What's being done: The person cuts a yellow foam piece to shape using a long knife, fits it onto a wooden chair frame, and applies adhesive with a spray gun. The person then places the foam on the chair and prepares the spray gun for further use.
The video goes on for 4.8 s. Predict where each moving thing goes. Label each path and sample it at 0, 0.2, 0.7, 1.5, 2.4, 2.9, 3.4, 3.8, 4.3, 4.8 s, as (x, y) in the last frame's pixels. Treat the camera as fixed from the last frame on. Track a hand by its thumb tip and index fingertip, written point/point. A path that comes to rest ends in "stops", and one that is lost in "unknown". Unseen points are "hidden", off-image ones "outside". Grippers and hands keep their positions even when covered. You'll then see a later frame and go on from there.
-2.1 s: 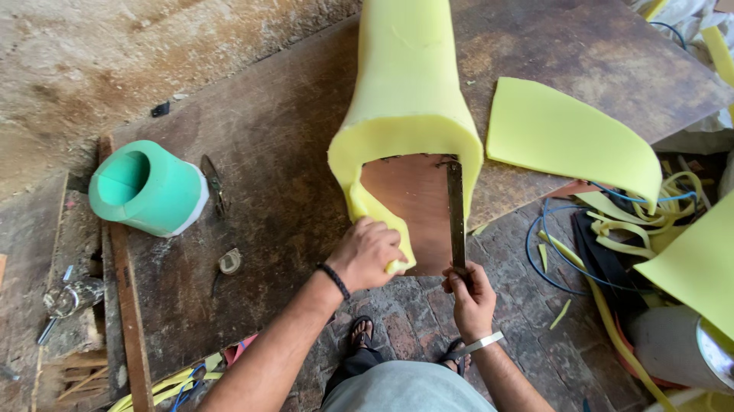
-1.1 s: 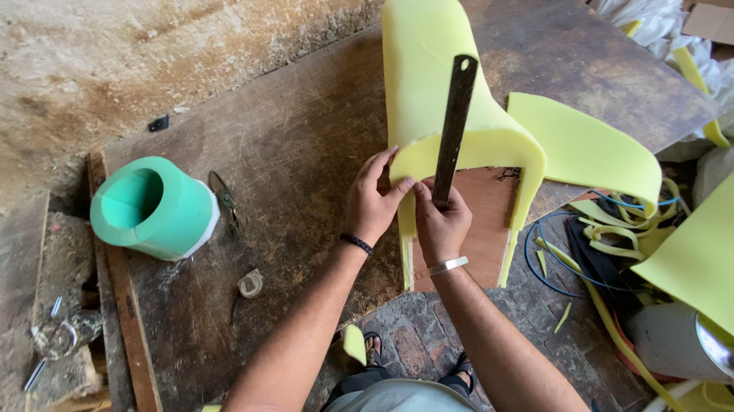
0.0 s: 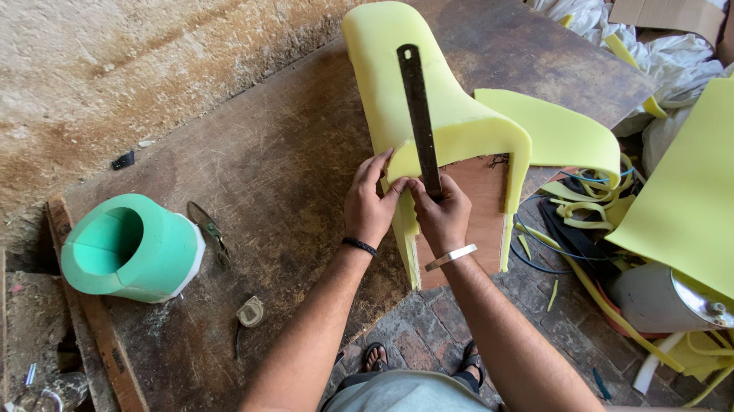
yellow foam-covered wooden armrest: (438, 132) (435, 132) (430, 128) (423, 124) (426, 128) (427, 127) (419, 128) stops
long steel knife blade: (420, 124) (411, 146) (586, 182) (501, 67) (518, 75) (524, 96) (518, 141) (517, 152) (531, 162) (533, 93)
left hand: (408, 178)/(387, 149) (408, 180)/(387, 151) (447, 161)/(417, 123) (494, 143)/(453, 110) (414, 174)/(408, 118) (414, 196)/(385, 131) (413, 218)/(386, 179) (411, 210)/(382, 188) (427, 100)/(400, 94) (363, 129)/(383, 112)
right hand: (414, 182)/(419, 183) (423, 194)/(427, 197) (517, 220)/(513, 227) (500, 133)/(510, 123) (511, 142)/(508, 123) (508, 162)/(510, 150) (498, 201)/(501, 187) (504, 207)/(502, 197) (526, 211)/(516, 209) (528, 161)/(528, 147)

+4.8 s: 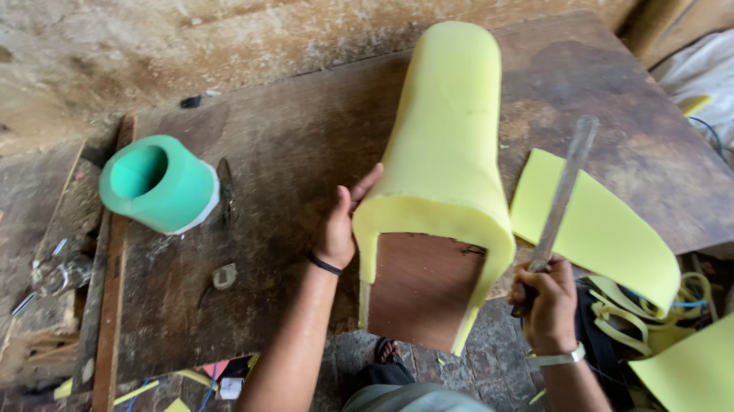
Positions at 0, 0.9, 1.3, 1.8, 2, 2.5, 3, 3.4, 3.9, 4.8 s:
yellow foam-covered wooden armrest: (442, 183) (429, 189) (405, 170) stops
long steel knife blade: (562, 204) (565, 268) (590, 259) (631, 244) (595, 244) (485, 325) outside (270, 344) (225, 272) (152, 297)
curved yellow foam sheet: (596, 227) (596, 227) (596, 227) (581, 207) (563, 225) (505, 363) outside outside (75, 388) (126, 335)
left hand: (338, 186)/(379, 169) (514, 246)/(504, 217) (576, 273)/(551, 235) (578, 284)/(541, 252) (587, 263)/(509, 241) (487, 397)/(475, 377) outside outside outside/(62, 395) (153, 320)/(148, 309)
right hand: (525, 273)/(533, 259) (534, 324)/(535, 322) (570, 300)/(569, 289) (587, 255)/(582, 248) (575, 276)/(572, 273) (518, 410)/(504, 410) outside (323, 385)/(313, 374) (247, 313)/(242, 304) (188, 321)/(203, 301)

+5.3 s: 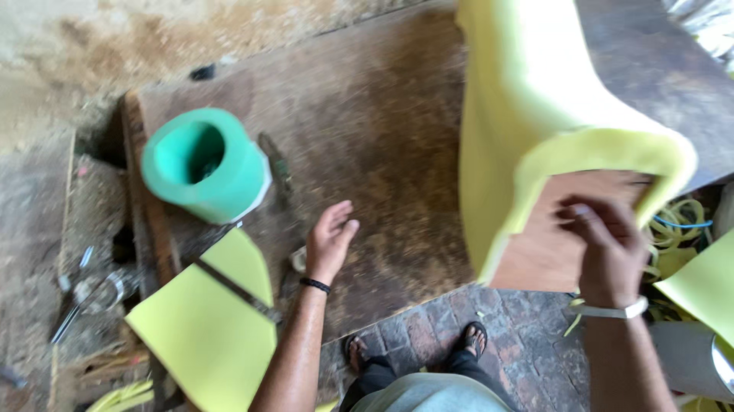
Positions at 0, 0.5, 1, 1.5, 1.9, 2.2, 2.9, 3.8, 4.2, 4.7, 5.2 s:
yellow foam-covered wooden armrest: (550, 132) (590, 119) (591, 112) (568, 122) (459, 176) (459, 176) (459, 176) (606, 142) (613, 112) (594, 102) (589, 103)
long steel knife blade: (235, 288) (235, 288) (235, 288) (235, 288) (235, 288) (235, 279) (374, 217) (722, 210) (634, 185) (605, 108) (598, 129)
left hand: (354, 221)/(346, 202) (530, 126)/(505, 104) (504, 143)/(490, 116) (439, 188)/(432, 174) (273, 261)/(267, 255) (260, 296)/(241, 298) (397, 266)/(394, 251) (546, 172)/(534, 147) (626, 126)/(587, 126) (589, 111)/(566, 123) (603, 112)/(578, 129)
right hand: (580, 212)/(574, 202) (662, 127)/(648, 108) (658, 123)/(638, 110) (669, 133)/(679, 115) (383, 230)/(381, 225) (331, 255)/(322, 252) (402, 278)/(406, 251) (652, 270)/(654, 260) (661, 211)/(639, 206) (625, 170)/(605, 169) (616, 161)/(607, 149)

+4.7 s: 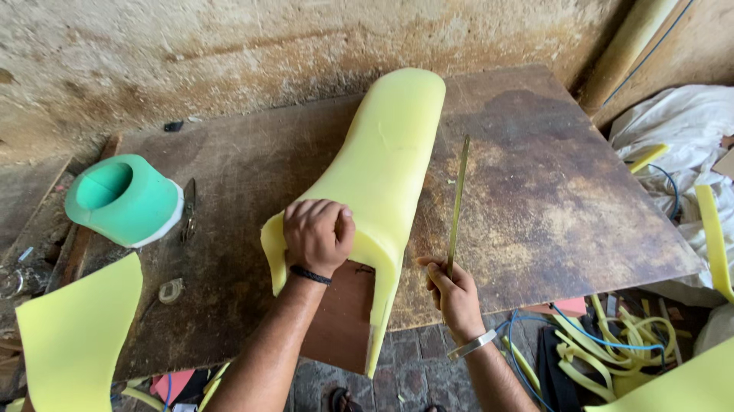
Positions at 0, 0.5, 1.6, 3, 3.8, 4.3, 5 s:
yellow foam-covered wooden armrest: (367, 200) (356, 201) (371, 173) (341, 215) (371, 195) (361, 193) (374, 182)
long steel knife blade: (458, 206) (455, 224) (402, 124) (168, 258) stops
left hand: (345, 208)/(344, 215) (349, 210)/(346, 221) (321, 200)/(324, 211) (239, 322)/(242, 317) (280, 315)/(289, 317) (243, 295)/(215, 290) (389, 251)/(349, 227)
right hand: (433, 267)/(422, 263) (426, 256)/(429, 244) (396, 159)/(396, 150) (276, 200)/(275, 182) (358, 185)/(344, 179) (360, 277)/(346, 253) (373, 197)/(369, 171)

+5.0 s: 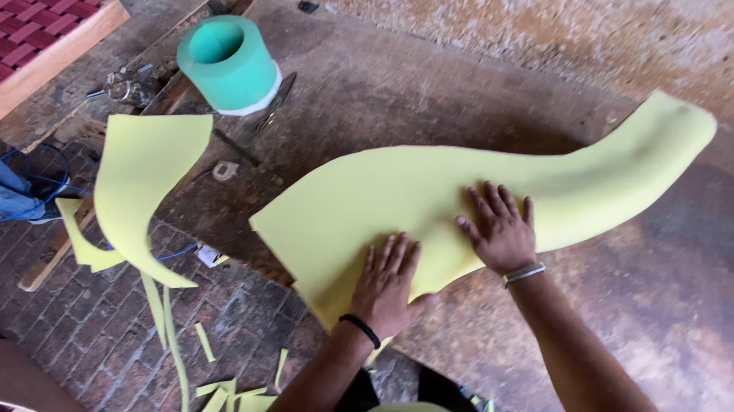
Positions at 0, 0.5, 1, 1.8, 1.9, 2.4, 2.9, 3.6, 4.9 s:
yellow foam-covered wooden armrest: (470, 206) (490, 198) (404, 208) outside outside outside outside outside outside
left hand: (435, 292)/(410, 238) (436, 281)/(410, 221) (380, 302)/(358, 258) outside outside outside outside outside outside
right hand: (458, 220)/(474, 185) (490, 154)/(509, 165) (454, 153)/(470, 149) outside outside outside outside outside outside

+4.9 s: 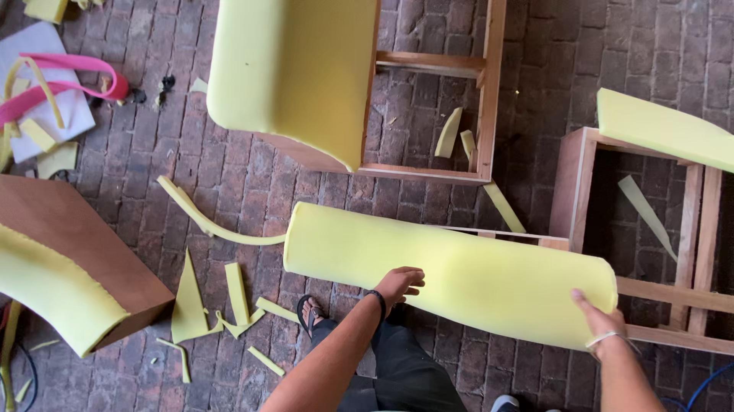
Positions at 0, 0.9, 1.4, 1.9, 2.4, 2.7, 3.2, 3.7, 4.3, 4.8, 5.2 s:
yellow foam-covered wooden armrest: (450, 275) outside stops
left hand: (422, 274)/(424, 272) (328, 247)/(337, 244) (131, 296)/(149, 284) (58, 307)/(83, 290) outside/(10, 212) outside outside outside outside outside outside
right hand: (573, 291)/(608, 304) (433, 246)/(443, 233) (231, 271)/(235, 254) (142, 273)/(152, 259) (94, 194)/(107, 185) (69, 174)/(83, 166) outside/(3, 148) outside outside outside outside

